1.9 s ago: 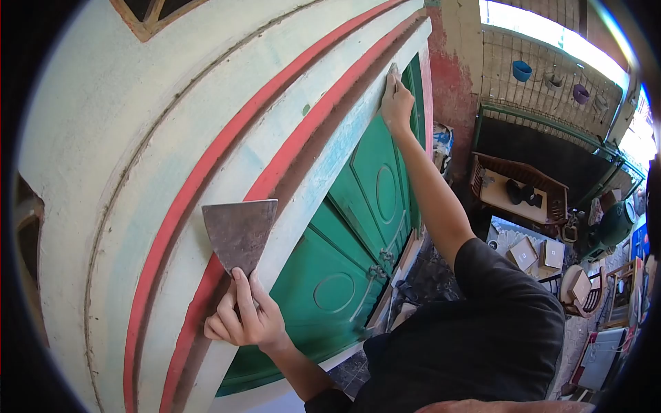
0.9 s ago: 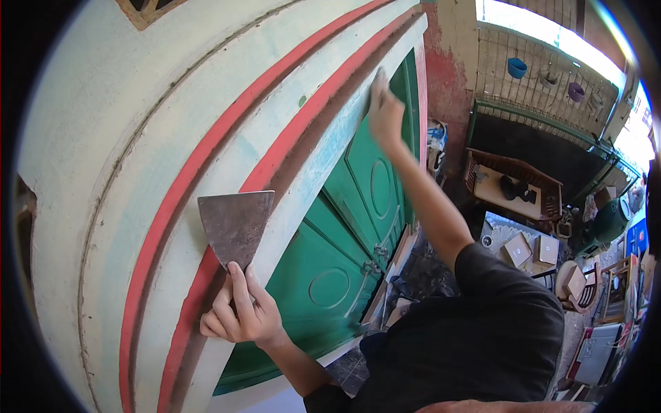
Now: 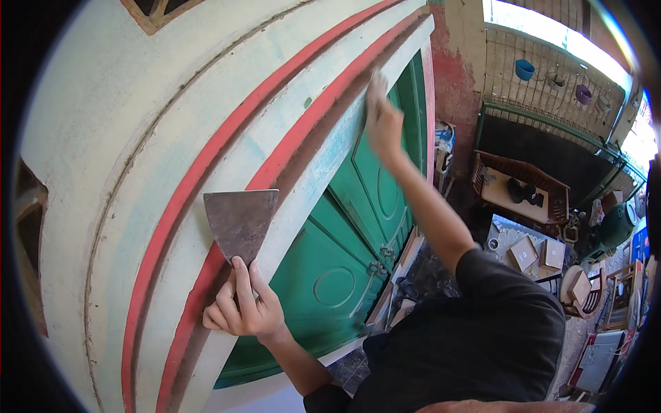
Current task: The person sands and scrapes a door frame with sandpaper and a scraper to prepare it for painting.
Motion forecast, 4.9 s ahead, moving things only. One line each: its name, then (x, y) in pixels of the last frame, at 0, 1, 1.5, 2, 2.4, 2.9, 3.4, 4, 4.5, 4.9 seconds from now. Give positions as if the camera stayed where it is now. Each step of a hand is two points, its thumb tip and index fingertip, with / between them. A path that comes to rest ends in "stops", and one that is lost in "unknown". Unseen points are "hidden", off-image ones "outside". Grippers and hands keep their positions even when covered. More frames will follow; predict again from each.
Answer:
metal scraper with wooden handle: (241, 233) (238, 233) (243, 231) (246, 228) (247, 228) (245, 228) (244, 225) (243, 227) (240, 251) (256, 309)
folded gray sandpaper: (377, 83) (346, 143) (309, 199) (316, 159) (305, 162) (296, 214) (288, 218) (322, 152) (302, 191) (321, 170)
left hand: (248, 262)/(233, 258) (247, 263)/(233, 259) (251, 260)/(235, 257) (252, 263)/(237, 258) (253, 263)/(237, 257) (252, 265)/(237, 257) (252, 262)/(238, 256) (250, 264)/(237, 258) (251, 279)/(235, 278) (268, 328)/(253, 327)
right hand: (371, 96)/(377, 75) (334, 166)/(337, 140) (298, 234)/(298, 208) (299, 202)/(301, 172) (292, 201)/(293, 170) (283, 244)/(281, 219) (283, 258)/(272, 238) (311, 182)/(311, 154) (298, 222)/(290, 201) (305, 201)/(303, 178)

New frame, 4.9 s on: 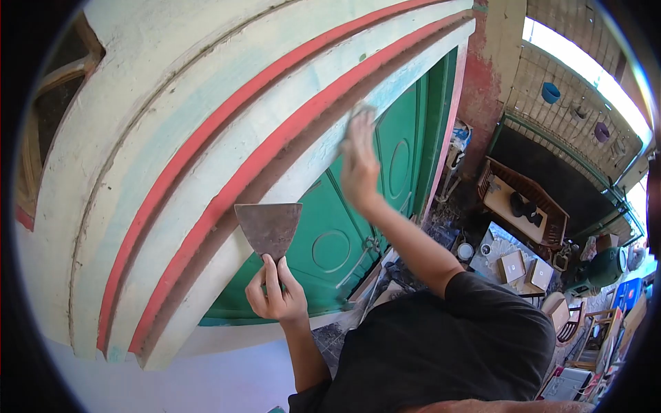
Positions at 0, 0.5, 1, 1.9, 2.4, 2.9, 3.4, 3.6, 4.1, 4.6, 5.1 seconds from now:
metal scraper with wooden handle: (270, 235) (255, 263) (277, 268) (277, 293) (267, 295) (241, 314) (133, 320) (129, 306) stops
folded gray sandpaper: (360, 118) (307, 174) (290, 192) (331, 143) (251, 228) (276, 187) (308, 166) (225, 246) (295, 167) (315, 163) (269, 219)
left hand: (276, 259)/(264, 253) (268, 285)/(255, 282) (286, 291)/(274, 287) (287, 313)/(274, 310) (282, 312)/(268, 314) (259, 325)/(244, 329) (163, 320)/(146, 334) (159, 308)/(143, 319) stops
right hand: (338, 143)/(343, 121) (297, 203)/(297, 179) (294, 212)/(285, 194) (308, 182)/(316, 149) (266, 260)/(238, 249) (273, 224)/(261, 201) (308, 197)/(292, 180) (252, 273)/(217, 266) (299, 200)/(280, 181) (318, 194)/(300, 179) (291, 247)/(262, 237)

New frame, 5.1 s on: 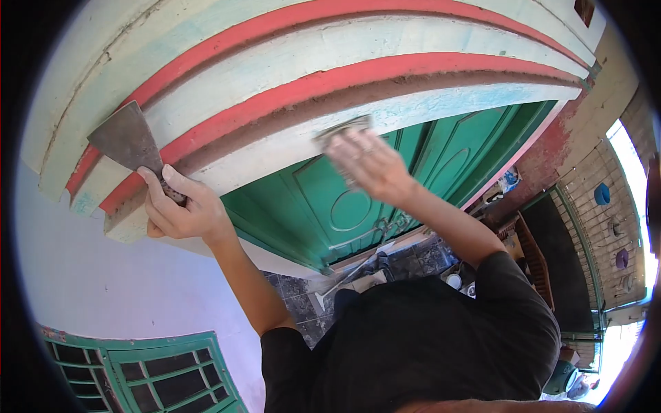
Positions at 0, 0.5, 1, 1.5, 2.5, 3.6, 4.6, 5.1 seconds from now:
metal scraper with wooden handle: (131, 145) (130, 146) (131, 147) (130, 150) (131, 154) (125, 157) (131, 155) (133, 153)
folded gray sandpaper: (344, 136) (304, 150) (375, 121) (480, 91) (445, 114) (515, 91) (444, 106) (478, 103)
right hand: (345, 177)/(330, 148) (314, 189)/(294, 158) (356, 156)/(355, 126) (460, 112)/(468, 86) (433, 136)/(433, 114) (508, 104)/(522, 89) (430, 124)/(439, 99) (465, 119)/(480, 98)

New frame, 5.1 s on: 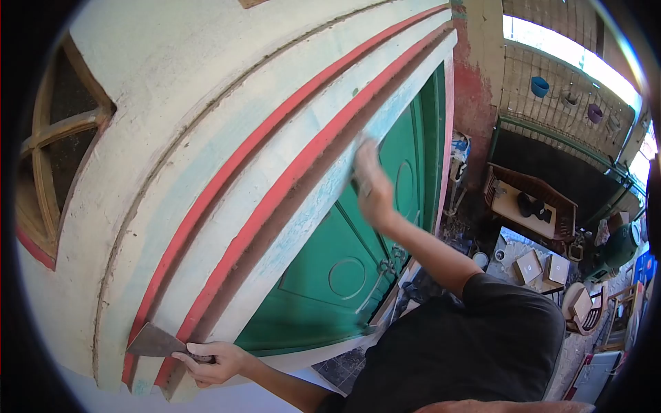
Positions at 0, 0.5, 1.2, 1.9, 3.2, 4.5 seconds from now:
metal scraper with wooden handle: (158, 343) (159, 340) (266, 347) (339, 355) (365, 110) (349, 113)
folded gray sandpaper: (365, 150) (365, 148) (298, 341) (323, 346) (286, 307) (270, 279)
left hand: (186, 343)/(173, 351) (185, 340)/(174, 349) (299, 361)/(269, 366) (320, 356)/(319, 353) (282, 322)/(273, 312) (259, 287)/(253, 281)
right hand: (365, 169)/(362, 146) (360, 169)/(361, 146) (308, 340)/(299, 337) (310, 317)/(298, 317) (359, 108)/(360, 99) (343, 126)/(344, 120)

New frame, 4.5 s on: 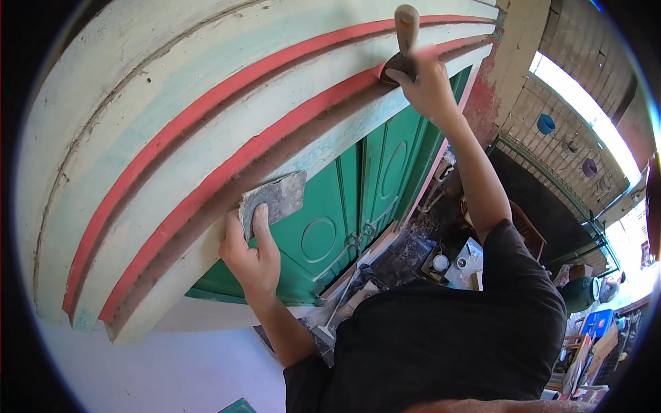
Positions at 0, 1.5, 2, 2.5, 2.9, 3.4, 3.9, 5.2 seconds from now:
metal scraper with wooden handle: (402, 64) (390, 65) (363, 84) (382, 70) (354, 90) (358, 81) (341, 94) (330, 90)
folded gray sandpaper: (274, 200) (277, 199) (277, 200) (278, 208) (276, 217) (273, 222) (275, 224) (265, 231)
left hand: (259, 207)/(252, 199) (265, 204)/(261, 208) (267, 204)/(262, 208) (270, 218)/(265, 219) (266, 230)/(259, 238) (259, 235)/(256, 243) (263, 236)/(259, 244) (259, 247)/(253, 252)
right hand: (392, 73)/(393, 69) (378, 79)/(379, 73) (354, 90)/(359, 81) (372, 81)/(376, 74) (340, 99)/(341, 88) (345, 92)/(348, 85) (329, 107)/(326, 97) (312, 104)/(312, 95)

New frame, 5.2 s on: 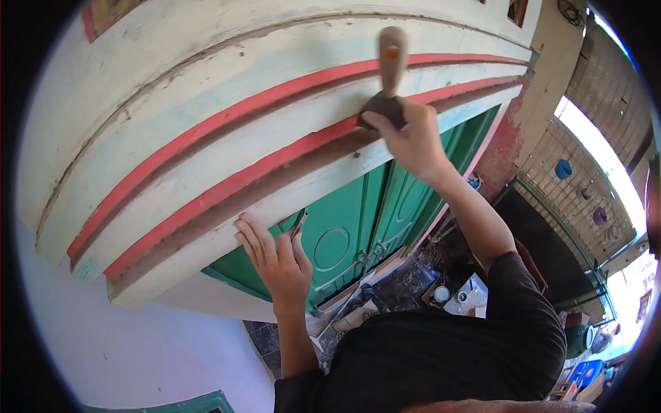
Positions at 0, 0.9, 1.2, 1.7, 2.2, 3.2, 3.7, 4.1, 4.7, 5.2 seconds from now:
metal scraper with wooden handle: (384, 106) (365, 111) (363, 112) (410, 102) (372, 109) (298, 158) (293, 154) (256, 184) (252, 199) (437, 106)
folded gray sandpaper: (299, 223) (297, 230) (296, 231) (293, 232) (293, 232) (278, 245) (278, 248) (279, 258) (280, 268) (282, 285)
left hand: (289, 236)/(283, 241) (290, 240)/(284, 245) (288, 241)/(282, 245) (288, 241)/(281, 246) (287, 242)/(280, 246) (270, 259)/(266, 260) (268, 262)/(264, 262) (269, 271)/(265, 271) (272, 281)/(267, 280) (273, 293)/(270, 296)
right hand: (368, 116)/(367, 108) (347, 127)/(347, 115) (344, 130)/(346, 121) (394, 112)/(398, 107) (358, 123)/(361, 111) (287, 169)/(281, 152) (276, 172)/(271, 153) (251, 190)/(247, 177) (239, 208)/(240, 193) (424, 108)/(426, 102)

